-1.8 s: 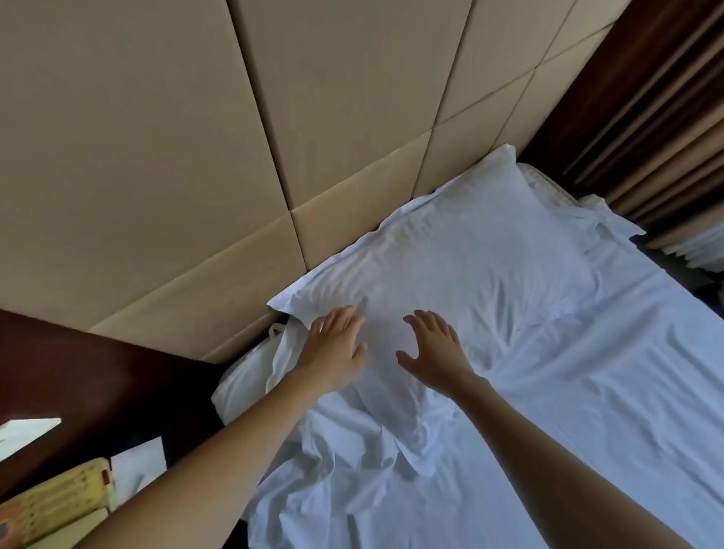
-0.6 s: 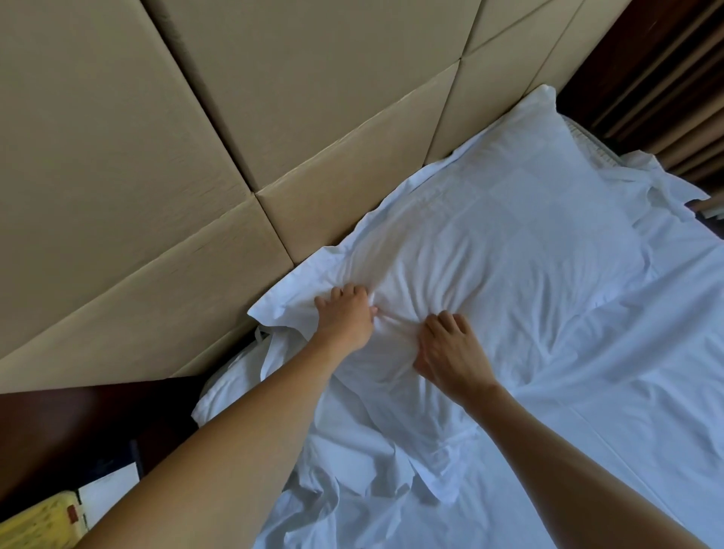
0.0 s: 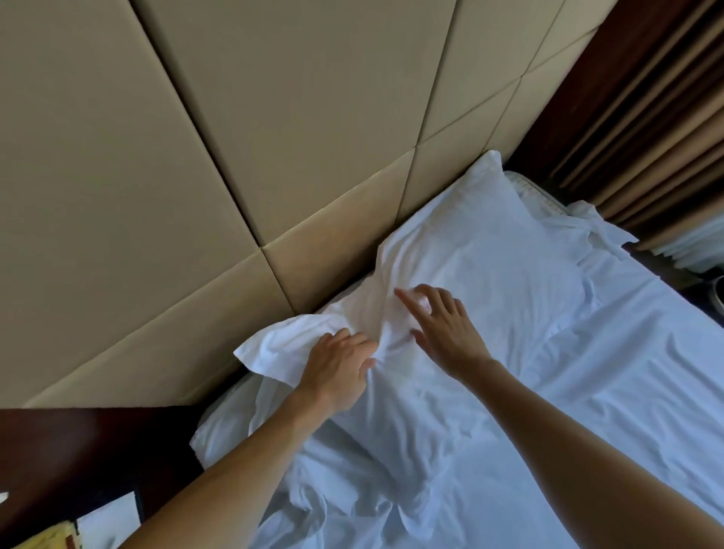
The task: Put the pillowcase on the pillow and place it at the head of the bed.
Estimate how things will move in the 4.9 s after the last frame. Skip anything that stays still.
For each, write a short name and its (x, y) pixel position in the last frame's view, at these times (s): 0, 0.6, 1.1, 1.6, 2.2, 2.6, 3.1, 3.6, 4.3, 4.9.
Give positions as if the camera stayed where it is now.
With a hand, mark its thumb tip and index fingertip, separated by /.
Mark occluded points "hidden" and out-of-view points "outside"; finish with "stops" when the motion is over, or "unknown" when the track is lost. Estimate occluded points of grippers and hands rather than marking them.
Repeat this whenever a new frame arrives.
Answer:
white pillow: (452, 317) (444, 330) (471, 356) (475, 420) (466, 408) (459, 396) (475, 420) (524, 532) outside outside
left hand: (372, 354)/(369, 362) (382, 364)/(374, 358) (436, 362)/(442, 367) (434, 419)/(425, 392) (409, 422)/(376, 428) (405, 416)/(362, 402) (401, 417)/(397, 419) (444, 494)/(453, 480) outside outside
right hand: (418, 335)/(404, 293) (435, 342)/(422, 338) (470, 350)/(469, 350) (510, 452)/(531, 433) (494, 469)/(507, 470) (488, 461)/(491, 465) (548, 475)/(537, 485) outside outside outside

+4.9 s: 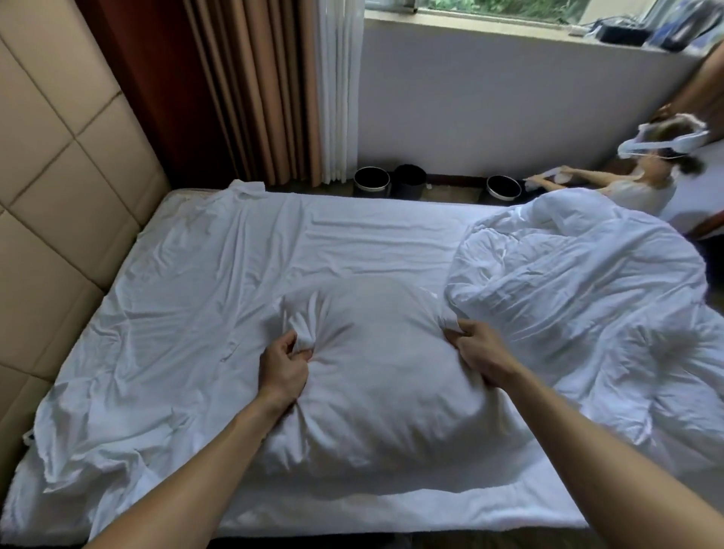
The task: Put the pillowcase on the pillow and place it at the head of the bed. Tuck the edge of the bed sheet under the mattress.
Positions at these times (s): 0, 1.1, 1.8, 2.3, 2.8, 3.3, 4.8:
white pillow: (379, 379) outside outside outside outside outside outside
left hand: (311, 351)/(312, 339) (571, 299)/(585, 306) (604, 217)/(615, 221) outside (696, 314)/(688, 322) (677, 338)/(653, 335) outside/(522, 523)
right hand: (442, 333)/(434, 327) outside outside outside outside outside (603, 489)/(564, 459)

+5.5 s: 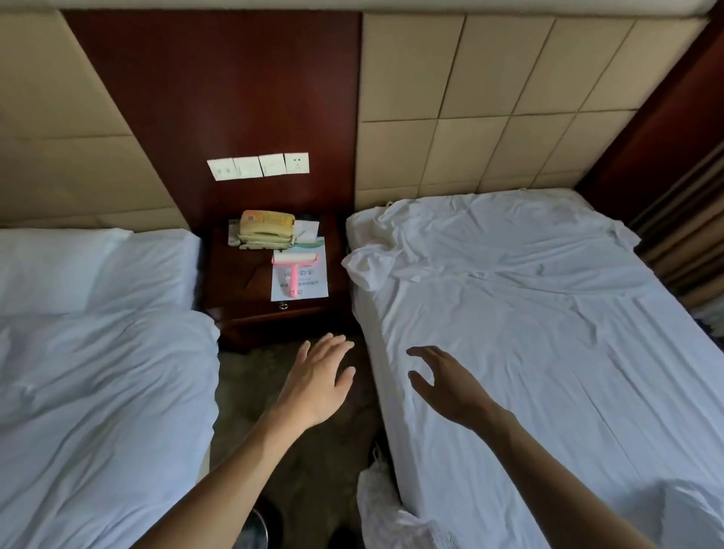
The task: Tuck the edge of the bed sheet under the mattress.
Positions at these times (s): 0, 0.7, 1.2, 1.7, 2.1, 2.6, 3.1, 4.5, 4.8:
white bed sheet: (554, 362) (554, 362) (554, 362) (554, 362) (554, 362) (554, 362) (441, 224) (429, 221) (440, 229)
left hand: (351, 364)/(351, 337) (349, 266)/(346, 250) (299, 225)/(298, 221) (312, 211)/(314, 206) (353, 205)/(354, 200) (376, 233)/(375, 231) (371, 241)/(370, 242) (368, 226)/(358, 210) (356, 244)/(364, 236)
right hand: (411, 369)/(409, 347) (390, 259)/(388, 254) (331, 223)/(335, 221) (340, 208)/(343, 206) (374, 208)/(376, 206) (388, 231)/(391, 226) (386, 232)/(386, 233) (379, 229)/(382, 223) (388, 236)/(392, 237)

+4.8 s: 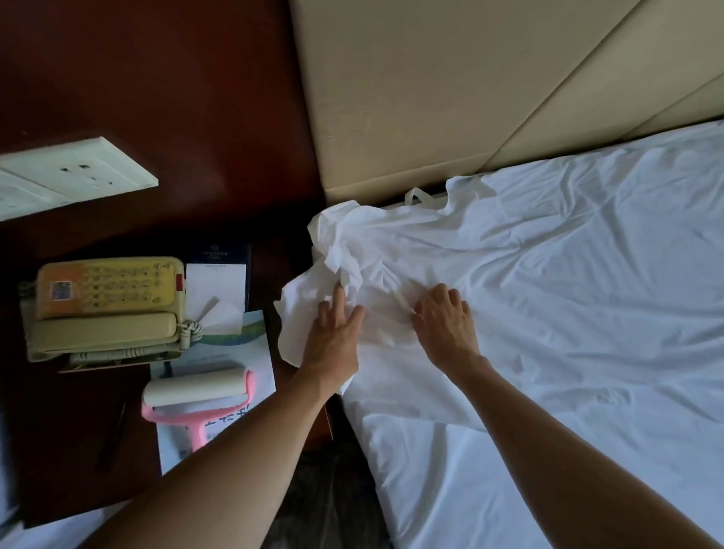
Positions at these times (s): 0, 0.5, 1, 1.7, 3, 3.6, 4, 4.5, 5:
white bed sheet: (566, 334) (545, 330) (528, 315) (498, 301) (490, 294) (495, 290) (496, 293) (494, 301) (504, 304)
left hand: (341, 346)/(359, 316) (338, 287)/(339, 273) (324, 291)/(331, 247) (314, 277)/(312, 230) (332, 252)/(325, 237) (333, 218)/(331, 236) (326, 236)/(332, 229) (339, 226)/(326, 214) (346, 250)/(336, 223)
right hand: (418, 314)/(425, 309) (411, 242)/(413, 252) (371, 251)/(368, 232) (356, 246)/(355, 222) (342, 256)/(343, 212) (344, 262)/(335, 217) (338, 245)/(335, 219) (337, 251)/(342, 220) (343, 255)/(343, 222)

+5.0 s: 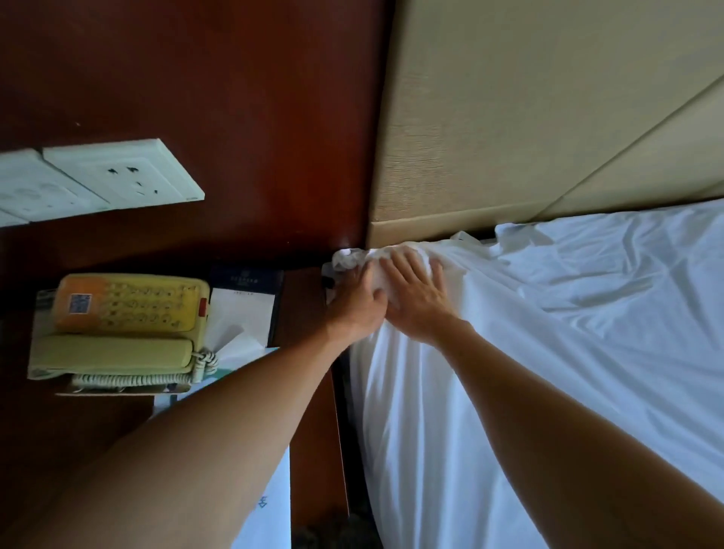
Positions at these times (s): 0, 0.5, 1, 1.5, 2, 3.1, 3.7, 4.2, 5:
white bed sheet: (543, 368) (598, 389) (608, 369) (615, 356) (620, 348) (623, 343) (597, 348) (614, 373) outside
left hand: (385, 291)/(375, 262) (461, 277)/(458, 231) (489, 274)/(494, 234) (493, 277)/(484, 237) (494, 279)/(485, 244) (495, 260)/(486, 245) (440, 290)/(429, 256) (422, 311)/(423, 270) (416, 427)/(427, 382)
right hand: (382, 296)/(383, 261) (511, 271)/(506, 234) (515, 235)/(515, 228) (525, 263)/(524, 234) (524, 248)/(528, 252) (513, 250)/(504, 235) (455, 292)/(468, 257) (435, 320)/(456, 275) (454, 468)/(485, 404)

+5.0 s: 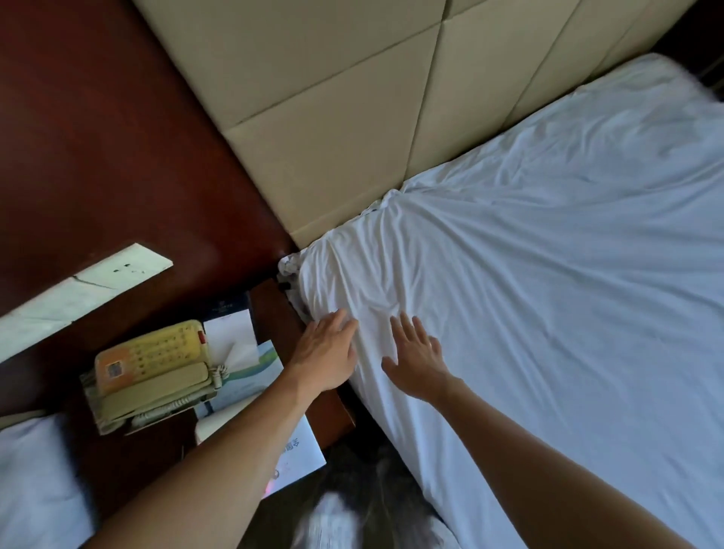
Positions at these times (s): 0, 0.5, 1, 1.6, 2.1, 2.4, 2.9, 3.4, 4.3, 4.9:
left hand: (352, 340)/(353, 315) (399, 445)/(412, 386) outside outside outside outside unknown
right hand: (385, 355)/(395, 314) (467, 490)/(488, 422) outside outside outside unknown

